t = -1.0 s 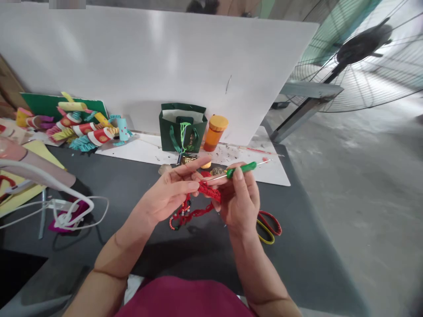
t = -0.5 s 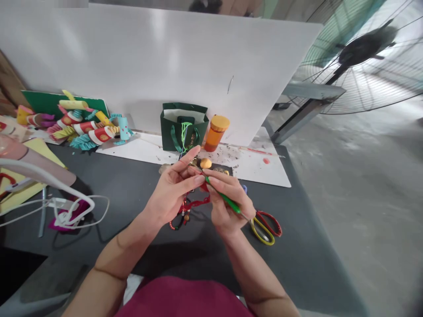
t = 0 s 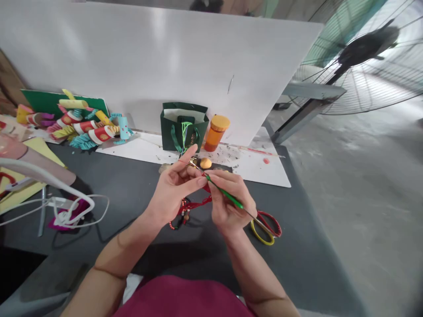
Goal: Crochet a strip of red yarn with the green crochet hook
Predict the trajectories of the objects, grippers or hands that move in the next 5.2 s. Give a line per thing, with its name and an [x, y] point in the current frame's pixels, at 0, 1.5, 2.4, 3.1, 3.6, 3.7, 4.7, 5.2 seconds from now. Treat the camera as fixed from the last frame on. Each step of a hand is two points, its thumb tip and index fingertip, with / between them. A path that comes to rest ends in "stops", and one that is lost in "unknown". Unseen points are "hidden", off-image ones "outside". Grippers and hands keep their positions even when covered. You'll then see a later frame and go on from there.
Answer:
green crochet hook: [225, 193] [234, 170] [229, 167] [226, 167] [228, 166] [229, 166] [231, 166] [234, 168]
red crocheted yarn strip: [202, 201] [216, 196] [216, 195] [215, 194] [216, 194] stops
right hand: [207, 183]/[209, 178] [224, 169]/[220, 171] [220, 168]/[214, 168] [217, 167]/[214, 167] [218, 167]/[216, 167] [218, 167]/[217, 167] [220, 165]/[219, 167] [219, 165]/[221, 166]

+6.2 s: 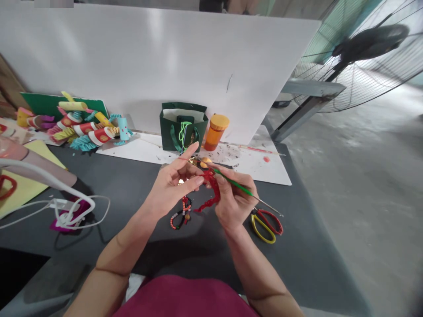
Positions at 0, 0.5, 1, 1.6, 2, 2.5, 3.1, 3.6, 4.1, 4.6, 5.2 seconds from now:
green crochet hook: [234, 183] [238, 168] [239, 169] [243, 166] [246, 165] [248, 166] [247, 167] [247, 168] [250, 174] [255, 182] [243, 204]
red crocheted yarn strip: [213, 190] [220, 193] [221, 193] [222, 194] [223, 195] [224, 194] [223, 194] [222, 194] [222, 195] [221, 196] [212, 192]
left hand: [205, 178]/[198, 143] [206, 179]/[200, 145] [204, 178]/[199, 145] [205, 180]/[200, 146] [205, 182]/[202, 148] [205, 182]/[201, 148] [203, 183]/[202, 151] [202, 183]/[203, 151] [201, 183]/[203, 151] [201, 182]/[201, 151] [198, 176]/[197, 149]
right hand: [216, 174]/[218, 174] [225, 164]/[226, 168] [225, 165]/[226, 169] [237, 161]/[230, 167] [240, 161]/[232, 168] [240, 163]/[233, 168] [238, 164]/[232, 170] [237, 165]/[231, 171] [237, 172]/[232, 175] [237, 179]/[234, 179] [213, 191]/[212, 184]

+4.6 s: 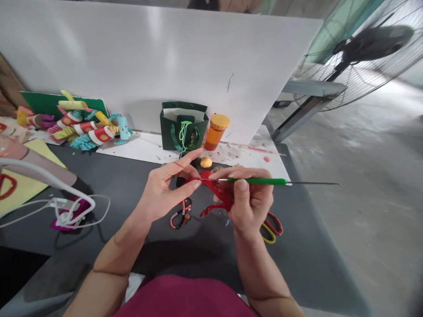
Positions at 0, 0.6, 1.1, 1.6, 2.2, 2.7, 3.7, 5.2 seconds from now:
green crochet hook: [255, 181] [244, 204] [230, 202] [237, 187] [240, 169] [225, 193] [237, 175] [232, 171]
red crocheted yarn strip: [221, 195] [212, 191] [206, 200] [214, 197] [219, 197] [211, 200] [207, 192] [207, 192]
left hand: [201, 182]/[201, 150] [199, 176]/[197, 149] [202, 175]/[195, 139] [207, 180]/[209, 154] [207, 183]/[209, 155] [207, 174]/[200, 143] [207, 179]/[206, 149] [208, 181]/[206, 150]
right hand: [237, 178]/[234, 179] [213, 191]/[212, 184] [206, 184]/[204, 180] [217, 182]/[219, 179] [227, 169]/[223, 171] [208, 181]/[209, 178] [225, 174]/[222, 174] [221, 166]/[218, 169]

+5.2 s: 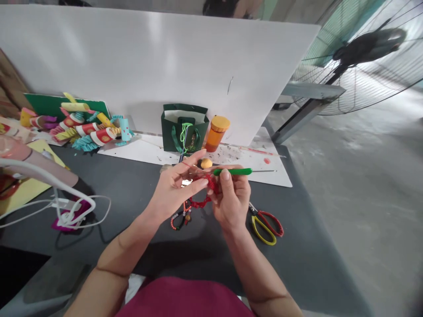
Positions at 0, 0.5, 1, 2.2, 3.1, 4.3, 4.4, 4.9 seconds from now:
green crochet hook: [232, 172] [229, 193] [186, 180] hidden [207, 197] [205, 199] [204, 199] [208, 196]
red crocheted yarn strip: [208, 192] [211, 213] [204, 206] [198, 223] [196, 211] [194, 212] [194, 213] [197, 211]
left hand: [209, 181]/[207, 151] [208, 198]/[213, 173] [176, 186]/[177, 176] unknown
right hand: [221, 166]/[218, 170] [214, 194]/[209, 190] [229, 214]/[229, 223] [232, 240]/[228, 241] [202, 193]/[196, 191] [197, 196]/[198, 200] [195, 198]/[197, 199] [201, 195]/[199, 195]

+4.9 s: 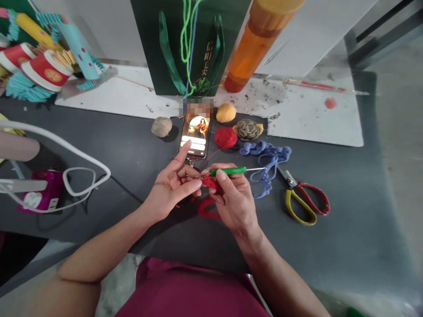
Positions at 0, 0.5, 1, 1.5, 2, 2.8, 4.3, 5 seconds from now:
green crochet hook: [228, 171] [229, 171] [225, 195] [239, 180] [232, 175] [232, 170] [236, 184] [247, 184]
red crocheted yarn strip: [208, 194] [210, 197] [205, 207] [208, 200] [207, 201] [207, 197] [207, 202] [209, 204]
left hand: [203, 181]/[192, 139] [202, 180]/[192, 140] [201, 175]/[188, 142] [202, 181]/[198, 147] [202, 184]/[204, 155] [202, 184]/[202, 154] stops
right hand: [215, 170]/[211, 168] [216, 171]/[213, 168] [201, 184]/[198, 180] [219, 178]/[217, 175] [220, 172]/[216, 174] [220, 169]/[215, 170] [217, 182]/[213, 179] [225, 179]/[222, 177]

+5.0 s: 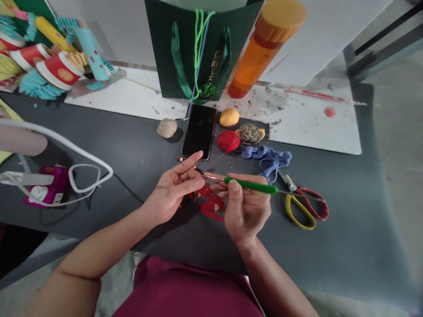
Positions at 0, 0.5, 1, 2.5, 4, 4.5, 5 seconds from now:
green crochet hook: [250, 185] [243, 183] [238, 189] [229, 203] [240, 183] [237, 179] [237, 185]
left hand: [207, 180]/[204, 155] [210, 183]/[206, 158] [207, 184]/[206, 157] [207, 182]/[204, 156] [211, 188]/[207, 156] [211, 190]/[207, 156] [215, 198]/[211, 156]
right hand: [229, 179]/[225, 178] [223, 180]/[220, 180] [215, 185]/[212, 181] [208, 189]/[205, 187] [223, 179]/[219, 180] [224, 176]/[219, 178] [224, 181]/[224, 184]

